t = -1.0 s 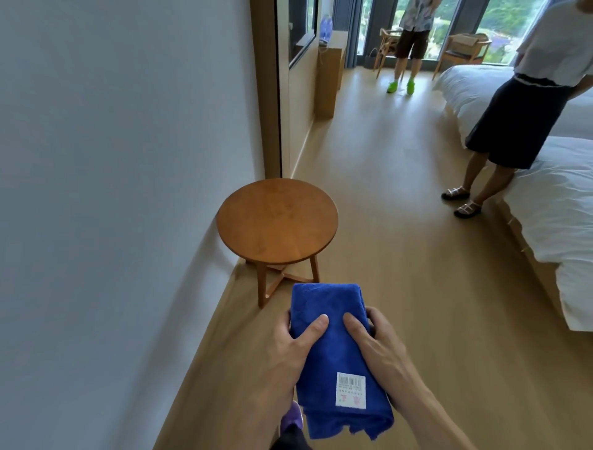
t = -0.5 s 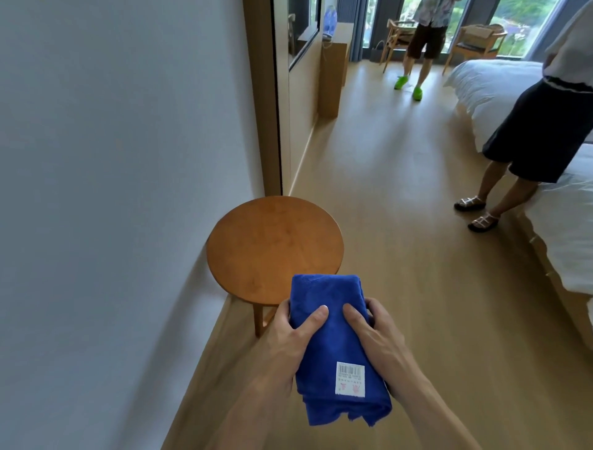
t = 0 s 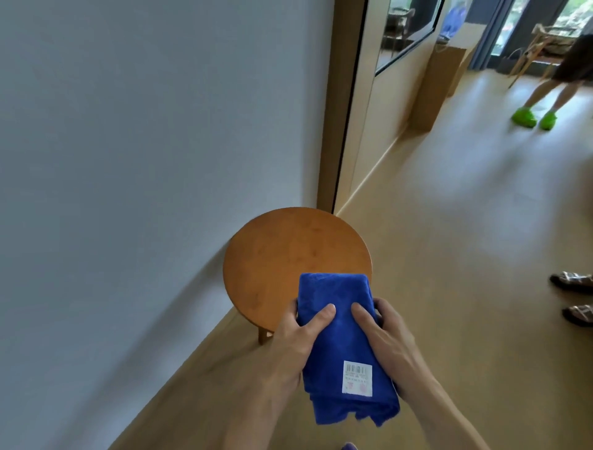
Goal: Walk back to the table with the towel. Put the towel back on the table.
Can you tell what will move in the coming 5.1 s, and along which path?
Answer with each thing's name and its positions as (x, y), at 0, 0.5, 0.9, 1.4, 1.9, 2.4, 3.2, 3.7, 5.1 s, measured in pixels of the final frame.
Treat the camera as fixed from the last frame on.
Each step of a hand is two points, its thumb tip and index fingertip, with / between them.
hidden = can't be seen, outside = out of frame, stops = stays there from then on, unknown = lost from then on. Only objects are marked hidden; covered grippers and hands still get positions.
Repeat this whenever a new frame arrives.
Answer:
blue towel with white label: (343, 345) (377, 276) (353, 223) (331, 219) (328, 240) (313, 266) (308, 259) (308, 269) (288, 250)
left hand: (338, 307)/(322, 300) (369, 246)/(353, 251) (343, 201)/(333, 207) (316, 203)/(307, 212) (313, 231)/(307, 241) (293, 262)/(298, 268) (289, 260)/(286, 264) (293, 277)/(282, 283) (259, 257)/(253, 250)
right hand: (355, 303)/(352, 306) (379, 245)/(378, 252) (353, 199)/(353, 206) (322, 203)/(327, 207) (317, 228)/(316, 227) (305, 257)/(305, 255) (307, 241)/(308, 242) (310, 253)/(310, 247) (287, 231)/(281, 221)

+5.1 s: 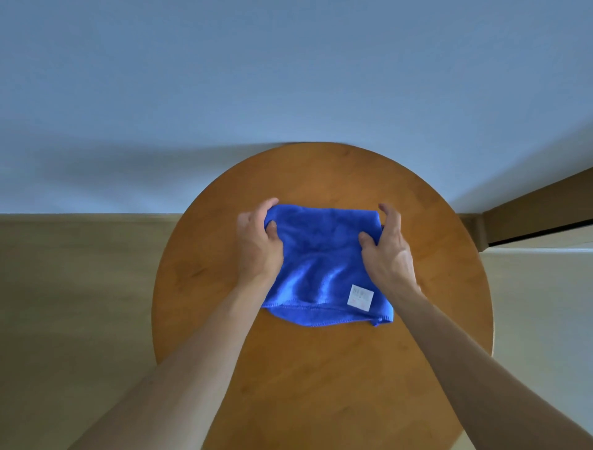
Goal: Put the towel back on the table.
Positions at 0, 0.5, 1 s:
left hand: (267, 224)/(274, 200) (317, 259)/(303, 223) (313, 260)/(301, 222)
right hand: (367, 232)/(380, 203) (338, 264)/(344, 230) (327, 258)/(333, 225)

